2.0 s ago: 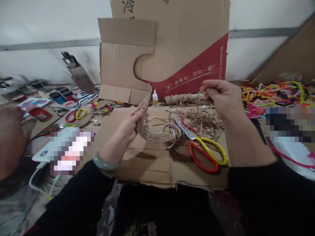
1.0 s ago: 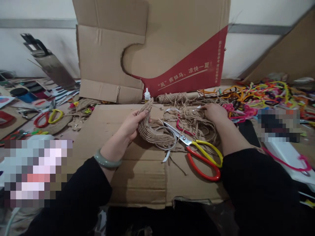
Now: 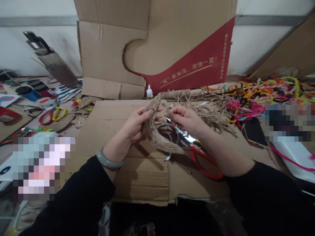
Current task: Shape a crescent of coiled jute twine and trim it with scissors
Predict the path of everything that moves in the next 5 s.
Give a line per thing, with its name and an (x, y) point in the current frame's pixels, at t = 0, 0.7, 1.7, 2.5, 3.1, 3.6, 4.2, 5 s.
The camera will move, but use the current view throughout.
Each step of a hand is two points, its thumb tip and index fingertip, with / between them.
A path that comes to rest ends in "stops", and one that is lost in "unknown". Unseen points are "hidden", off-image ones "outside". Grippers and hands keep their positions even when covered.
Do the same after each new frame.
crescent of coiled jute twine: (154, 136) (149, 133) (144, 126) (156, 138) (159, 141) (159, 145) (159, 143) (166, 147)
single strand of jute twine: (166, 113) (160, 118) (176, 101) (167, 116) (164, 120) (167, 121) (167, 121) (167, 126)
left hand: (155, 111)/(157, 110) (148, 104)/(147, 108) (139, 100)/(140, 104) (162, 116)/(158, 117) (169, 120)/(166, 120) (170, 121)/(167, 121) (170, 121)/(167, 120) (171, 130)/(170, 127)
right hand: (167, 115)/(170, 117) (166, 123)/(165, 125) (203, 95)/(204, 96) (176, 114)/(174, 111) (167, 117)/(166, 121) (169, 113)/(171, 120) (168, 114)/(171, 122) (166, 120)/(171, 129)

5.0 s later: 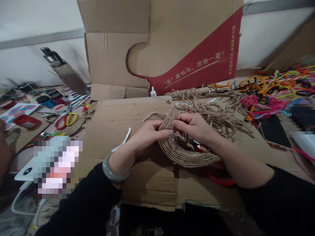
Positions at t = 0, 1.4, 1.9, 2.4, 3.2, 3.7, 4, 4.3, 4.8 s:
crescent of coiled jute twine: (171, 149) (163, 125) (173, 120) (161, 121) stops
single strand of jute twine: (172, 128) (171, 117) (165, 128) (166, 109) (165, 117) stops
left hand: (175, 133)/(175, 129) (158, 110)/(158, 113) (162, 107)/(162, 109) (158, 111)/(158, 109) (168, 118)/(166, 116) stops

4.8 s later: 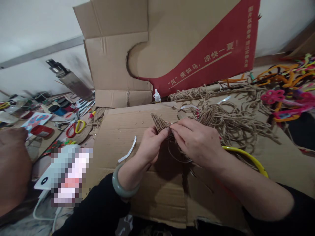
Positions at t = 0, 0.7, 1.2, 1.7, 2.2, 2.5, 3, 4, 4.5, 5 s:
crescent of coiled jute twine: (166, 127) (165, 132) (164, 132) (166, 134) (165, 135) (164, 133) (167, 136) (163, 129) (159, 126) (165, 131)
left hand: (174, 128)/(173, 124) (167, 124)/(166, 123) (163, 121)/(163, 121) (166, 125)/(166, 124) (167, 126)/(167, 124) (167, 125)/(167, 124) (168, 128)/(169, 125) (154, 117)/(154, 118) (150, 115)/(150, 116) (158, 120)/(157, 121)
right hand: (174, 130)/(171, 128) (172, 134)/(170, 131) (174, 133)/(168, 127) (180, 135)/(171, 133) (172, 136)/(173, 132) (171, 136)/(172, 132) (177, 134)/(173, 133) (174, 134)/(179, 132) (181, 129)/(174, 126) (194, 120)/(185, 118)

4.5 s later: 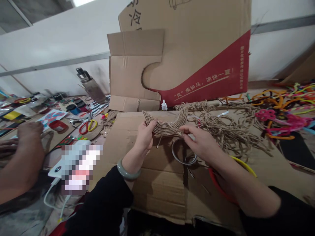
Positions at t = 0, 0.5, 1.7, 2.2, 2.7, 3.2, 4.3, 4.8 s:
crescent of coiled jute twine: (166, 130) (171, 135) (171, 140) (170, 141) (171, 141) (169, 136) (160, 130) (168, 137)
single strand of jute twine: (172, 128) (177, 129) hidden hidden hidden (178, 130) (169, 132) (177, 130)
left hand: (159, 119)/(158, 121) (166, 124)/(164, 125) (172, 129)/(171, 129) (173, 130)/(172, 128) (171, 129)/(170, 128) (167, 124)/(164, 124) (163, 122)/(159, 121) (170, 128)/(169, 127)
right hand: (184, 134)/(178, 132) (196, 127)/(188, 125) (180, 137)/(177, 137) (177, 140)/(173, 136) (181, 138)/(176, 134) (189, 130)/(182, 129) (174, 147)/(174, 151) (195, 130)/(186, 128)

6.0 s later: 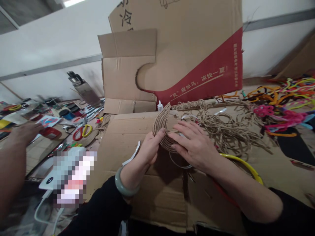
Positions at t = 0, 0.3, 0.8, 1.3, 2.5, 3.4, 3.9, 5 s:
crescent of coiled jute twine: (163, 140) (162, 139) (167, 142) (167, 144) (158, 126) (158, 125) (157, 125) (164, 126)
left hand: (168, 128)/(172, 129) (168, 129)/(173, 130) (172, 132)/(176, 132) (171, 131)/(175, 133) (172, 135)/(172, 134) (172, 134)/(172, 131) (171, 134)/(171, 130) (177, 139)/(177, 136)
right hand: (173, 143)/(169, 136) (173, 143)/(168, 135) (177, 138)/(172, 128) (181, 134)/(175, 124) (179, 137)/(176, 138) (176, 143)/(169, 138) (179, 136)/(173, 136) (177, 137)/(176, 143)

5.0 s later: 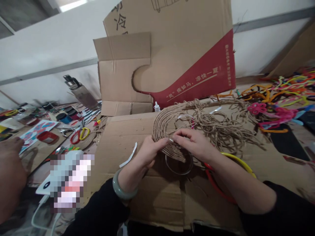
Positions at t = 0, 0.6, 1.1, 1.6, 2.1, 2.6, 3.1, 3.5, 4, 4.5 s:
crescent of coiled jute twine: (159, 127) (168, 134) (167, 133) (166, 134) (165, 128) (156, 120) (148, 116) (141, 114) (139, 111) (140, 110)
large red and yellow scissors: (209, 165) (209, 165) (209, 165) (209, 165) (209, 165) (209, 165) (209, 165) (209, 165) (218, 159) (256, 161)
left hand: (172, 139)/(173, 136) (179, 149)/(179, 144) (178, 147)/(178, 144) (178, 147)/(178, 142) (173, 141)/(172, 140) (170, 137)/(167, 137) (164, 132)/(164, 129) (158, 127)/(155, 127) stops
right hand: (172, 138)/(172, 143) (175, 128)/(178, 138) (185, 118)/(183, 129) (170, 135)/(172, 142) (172, 135)/(174, 142) (171, 139)/(169, 142) (176, 132)/(173, 129) (196, 148)/(195, 146) (235, 169)/(219, 156) (255, 166)/(243, 148)

